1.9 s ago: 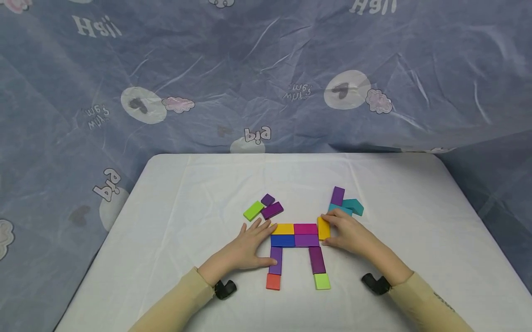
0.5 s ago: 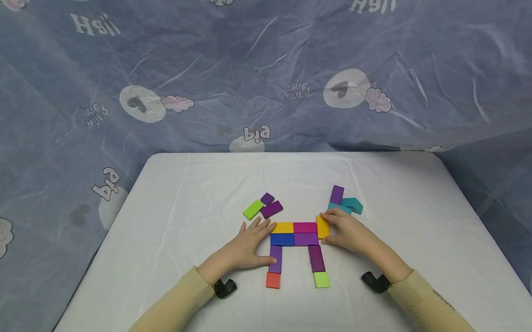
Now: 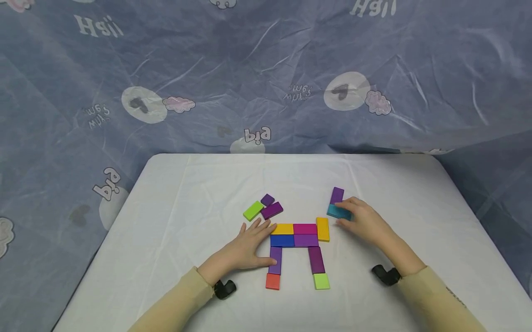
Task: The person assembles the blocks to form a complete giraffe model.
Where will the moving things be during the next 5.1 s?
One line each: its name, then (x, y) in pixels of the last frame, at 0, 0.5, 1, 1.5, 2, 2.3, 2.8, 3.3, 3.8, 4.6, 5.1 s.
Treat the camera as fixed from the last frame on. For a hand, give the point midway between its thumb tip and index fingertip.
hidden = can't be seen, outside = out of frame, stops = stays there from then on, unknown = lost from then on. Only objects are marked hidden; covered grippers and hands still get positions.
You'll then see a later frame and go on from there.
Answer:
teal rectangular block: (338, 212) (335, 212) (328, 204) (324, 205) stops
violet rectangular block: (337, 196) (337, 196) (334, 188) stops
right hand: (342, 215) (343, 214) (334, 205) (331, 200) (330, 203) (329, 203) (329, 204) (324, 224) unknown

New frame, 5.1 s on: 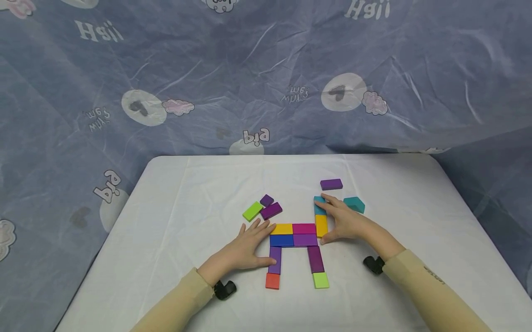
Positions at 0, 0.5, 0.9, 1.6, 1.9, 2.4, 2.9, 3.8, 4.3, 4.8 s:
violet rectangular block: (331, 184) (330, 185) (330, 185) (327, 183) (324, 184) (319, 187) stops
right hand: (322, 221) (337, 190) (340, 183) (332, 184) (331, 182) (327, 183) (326, 186) (327, 199) (326, 204) (326, 205)

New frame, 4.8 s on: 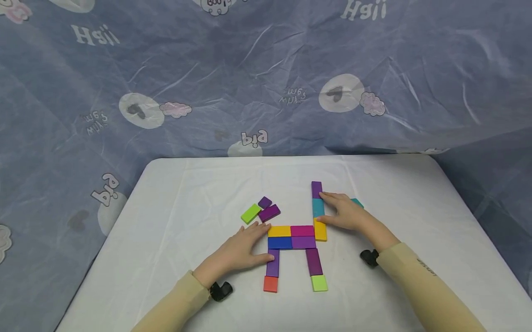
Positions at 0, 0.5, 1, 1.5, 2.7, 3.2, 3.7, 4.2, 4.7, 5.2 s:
dark purple rectangular block: (269, 213) (270, 212) (272, 212) (283, 190) (302, 179) (309, 176) (314, 176) stops
left hand: (278, 241) (272, 215) (276, 216) (287, 193) (307, 178) (310, 177) (317, 180) (319, 183) (310, 179) (285, 196)

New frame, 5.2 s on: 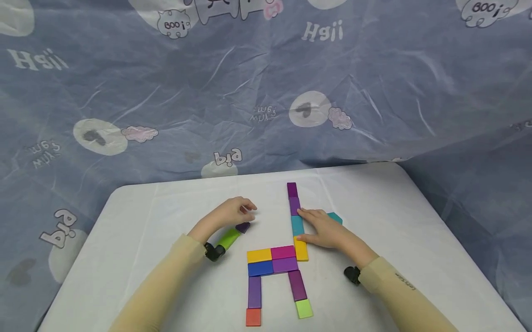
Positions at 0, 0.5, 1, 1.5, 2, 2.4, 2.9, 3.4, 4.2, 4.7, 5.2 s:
small purple square block: (243, 227) (244, 224) (252, 210) (271, 187) (279, 183) (282, 183) (285, 181) (285, 178) (291, 178) stops
left hand: (261, 215) (254, 230) (261, 214) (279, 190) (284, 183) (284, 184) (288, 185) (288, 185) (297, 185) stops

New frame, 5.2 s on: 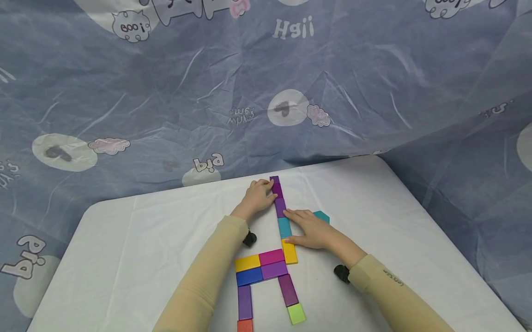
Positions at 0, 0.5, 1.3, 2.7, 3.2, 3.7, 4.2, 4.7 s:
teal triangular block: (322, 217) (322, 217) (322, 217) (322, 217) (322, 217) (316, 217) (312, 212) (297, 191)
left hand: (281, 187) (281, 186) (258, 228) (247, 290) (246, 290) unknown

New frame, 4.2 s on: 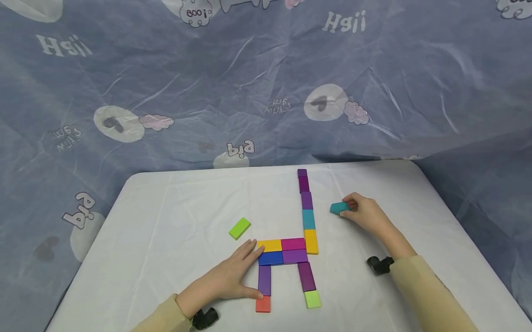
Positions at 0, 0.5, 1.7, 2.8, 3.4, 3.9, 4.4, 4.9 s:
teal triangular block: (340, 208) (326, 186) (318, 178) (315, 174) stops
right hand: (347, 207) (335, 181) (330, 175) (330, 171) (333, 170) (327, 203) (320, 239) (312, 266)

